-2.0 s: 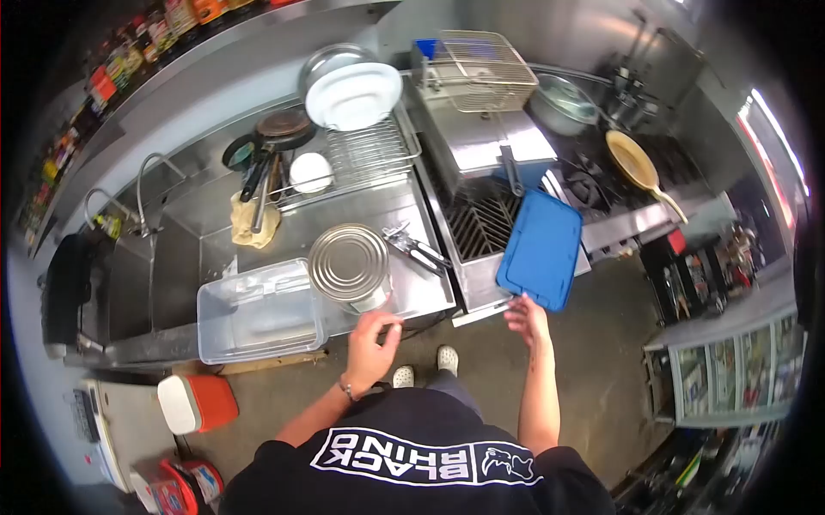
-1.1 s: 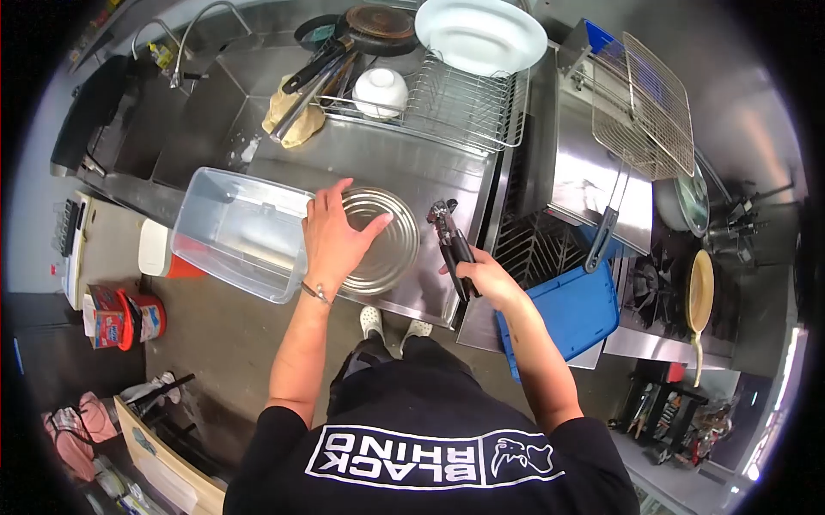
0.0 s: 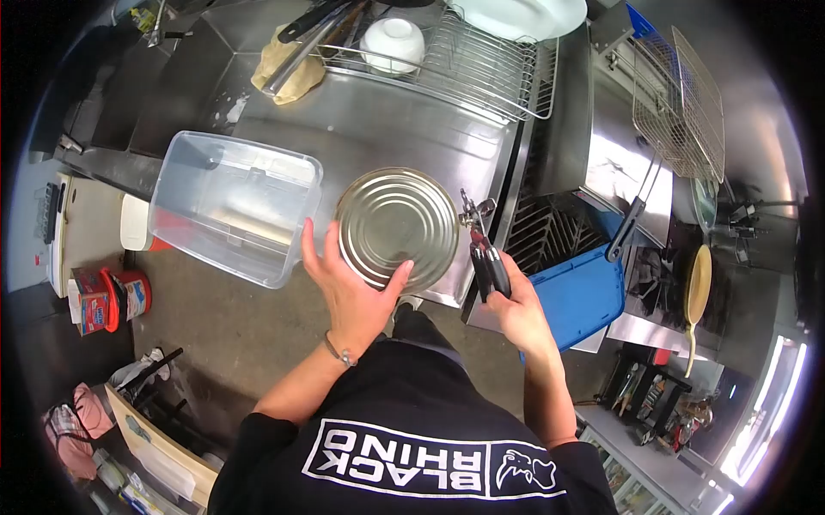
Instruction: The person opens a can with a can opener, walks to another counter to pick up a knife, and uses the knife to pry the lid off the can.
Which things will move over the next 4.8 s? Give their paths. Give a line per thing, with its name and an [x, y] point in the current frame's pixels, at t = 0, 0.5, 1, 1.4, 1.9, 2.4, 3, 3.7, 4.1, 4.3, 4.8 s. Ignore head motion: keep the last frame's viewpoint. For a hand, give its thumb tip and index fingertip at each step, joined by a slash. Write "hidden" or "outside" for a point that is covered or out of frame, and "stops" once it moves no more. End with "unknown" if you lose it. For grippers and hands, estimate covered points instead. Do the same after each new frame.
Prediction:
black-handled can opener: [483, 247] [463, 251] [446, 257] [444, 265] [456, 273] [462, 267] [458, 268] [441, 283] [437, 280] [434, 282] [420, 297]
left hand: [406, 264]/[342, 219] [397, 296]/[314, 210] [410, 304]/[320, 217] [421, 315]/[396, 274] [488, 322]/[493, 296] [476, 325]/[466, 298] [466, 334]/[460, 309] [448, 343]/[440, 317] [448, 345]/[439, 320] [442, 347]/[435, 321] [427, 352]/[430, 319]
right hand: [492, 296]/[488, 249] [489, 306]/[488, 257] [473, 313]/[486, 276] [473, 276]/[461, 293] [483, 236]/[483, 225] [485, 212]/[486, 244] [472, 269]/[482, 232] [452, 300]/[476, 251] [452, 291]/[479, 246] [463, 276]/[475, 256] [484, 248]/[464, 256]

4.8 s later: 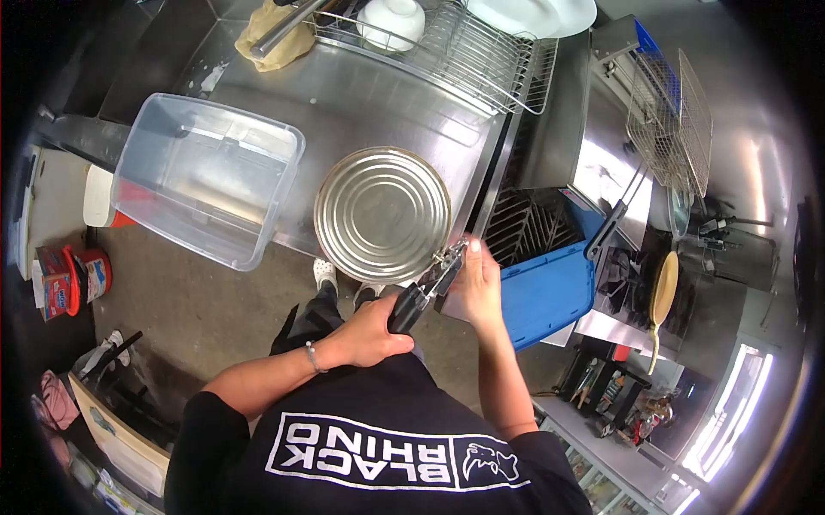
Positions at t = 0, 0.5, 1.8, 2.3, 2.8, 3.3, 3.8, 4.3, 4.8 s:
large metal can: [383, 216] [385, 210] [384, 210] [381, 215] [384, 211] [383, 211] [391, 200] stops
black-handled can opener: [425, 287] [432, 276] [430, 281] [423, 285] [431, 280] [426, 282] [447, 262] [452, 258] [442, 265]
left hand: [408, 343]/[409, 308] [423, 335]/[414, 311] [420, 342]/[419, 314] [405, 347]/[412, 309] [422, 342]/[427, 307] [411, 343]/[419, 303] [449, 322]/[448, 299] [447, 322]/[443, 304] [431, 324]/[429, 303]
right hand: [472, 237]/[447, 244] [435, 280]/[461, 241] [432, 275]/[459, 237] [465, 239]/[424, 267] [428, 283]/[466, 232] [476, 237]/[430, 273] [443, 268]/[478, 228] [457, 250]/[474, 214] [470, 233]/[459, 237]

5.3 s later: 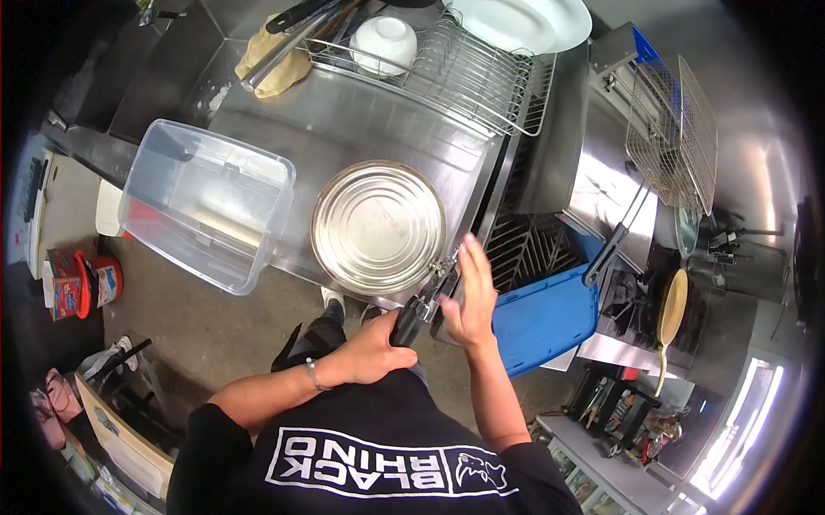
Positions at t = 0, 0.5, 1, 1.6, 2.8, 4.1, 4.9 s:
black-handled can opener: [423, 299] [433, 289] [423, 298] [425, 298] [425, 299] [458, 292] [447, 278]
left hand: [413, 358]/[414, 331] [428, 350]/[423, 331] [413, 355]/[410, 326] [421, 360]/[414, 337] [415, 365]/[410, 350] [436, 329]/[435, 288] [411, 349]/[413, 311]
right hand: [436, 294]/[467, 245] [433, 285]/[464, 246] [469, 253]/[443, 281] [424, 308]/[468, 248] [427, 305]/[457, 251] [445, 320]/[435, 297] [440, 301]/[438, 286]

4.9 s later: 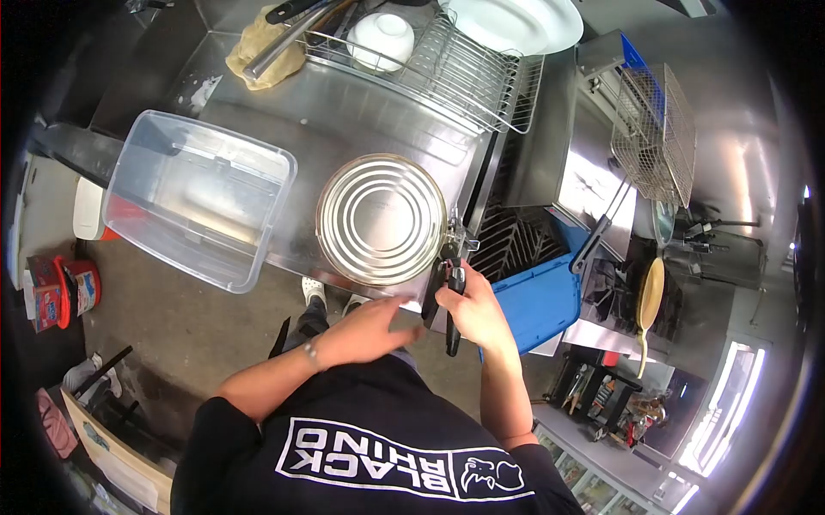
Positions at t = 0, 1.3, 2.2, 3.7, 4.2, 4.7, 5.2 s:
left hand: [417, 338]/[415, 302] [417, 189]/[401, 165] [424, 328]/[434, 292] [431, 303]/[425, 298] [435, 316]/[426, 275] [452, 328]/[420, 289] [439, 331]/[415, 309]
right hand: [444, 290]/[441, 276] [433, 289]/[437, 265] [434, 286]/[442, 269] [438, 281]/[462, 252] [435, 274]/[454, 274] [449, 262]/[457, 259] [462, 247]/[459, 239]

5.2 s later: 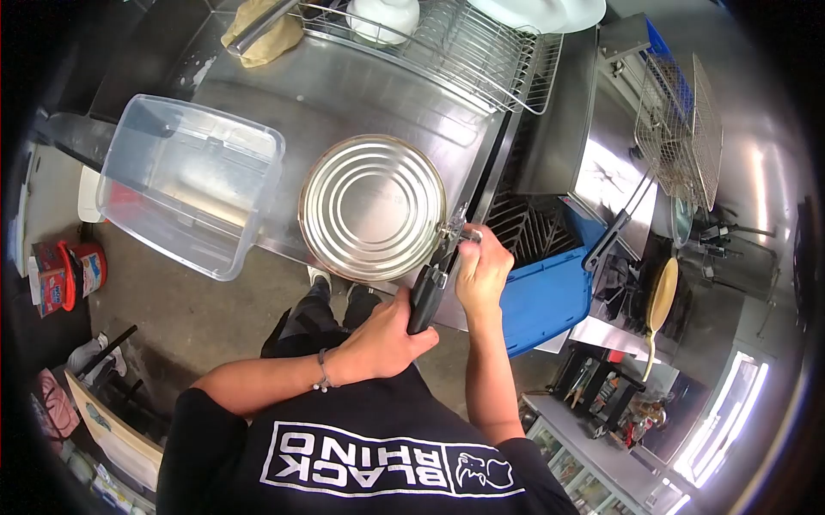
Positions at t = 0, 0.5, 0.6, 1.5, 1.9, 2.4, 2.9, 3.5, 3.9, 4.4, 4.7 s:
black-handled can opener: [437, 270] [428, 279] [427, 278] [414, 291] [411, 295] [404, 299] [403, 302] [419, 291] [423, 294] [416, 287] [417, 286]
left hand: [434, 328]/[410, 302] [413, 342]/[392, 314] [414, 342]/[393, 313] [388, 357]/[370, 330] [388, 354]/[370, 329] [379, 364]/[361, 340] [371, 367]/[373, 326] [400, 339]/[380, 313] [404, 354]/[387, 322] [399, 346]/[384, 329] [407, 337]/[406, 336]
right hand: [463, 238]/[462, 227] [423, 293]/[458, 231] [420, 283]/[456, 231] [454, 255]/[463, 233] [412, 292]/[451, 250] [443, 276]/[434, 279] [451, 257]/[421, 288] [437, 279]/[447, 257] [441, 286]/[459, 272] [431, 274]/[449, 262] [433, 269]/[448, 257]

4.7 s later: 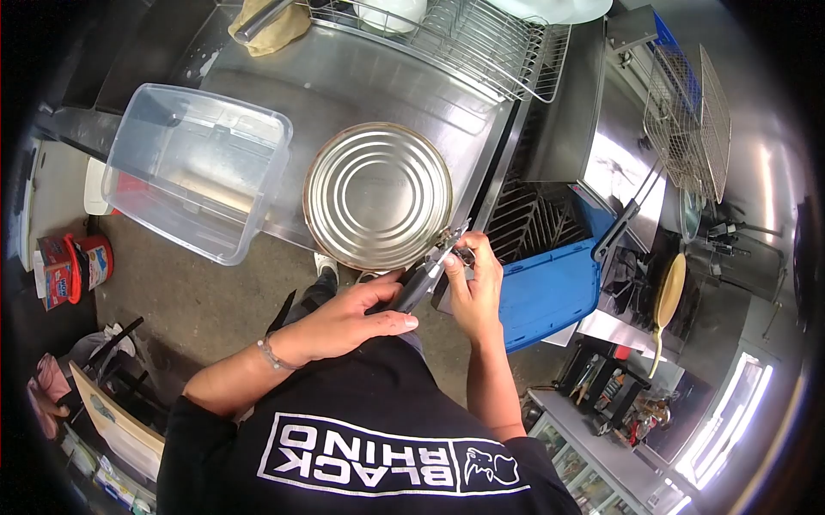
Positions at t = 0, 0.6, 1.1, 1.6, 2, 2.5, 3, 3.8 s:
black-handled can opener: [424, 272] [425, 278] [425, 281] [424, 271] [421, 276] [408, 284] stops
left hand: [414, 322]/[413, 322] [424, 338]/[416, 328] [411, 344]/[404, 276] [407, 310]/[397, 279] [396, 321]/[388, 288] [375, 325]/[371, 297] [374, 327]/[370, 297] [381, 327]/[370, 299]
right hand: [441, 254]/[456, 243] [442, 247]/[450, 240] [463, 222]/[446, 231] [429, 269]/[465, 232] [419, 272]/[456, 235] [464, 242]/[418, 273] [406, 275]/[454, 243] [419, 281]/[450, 240]

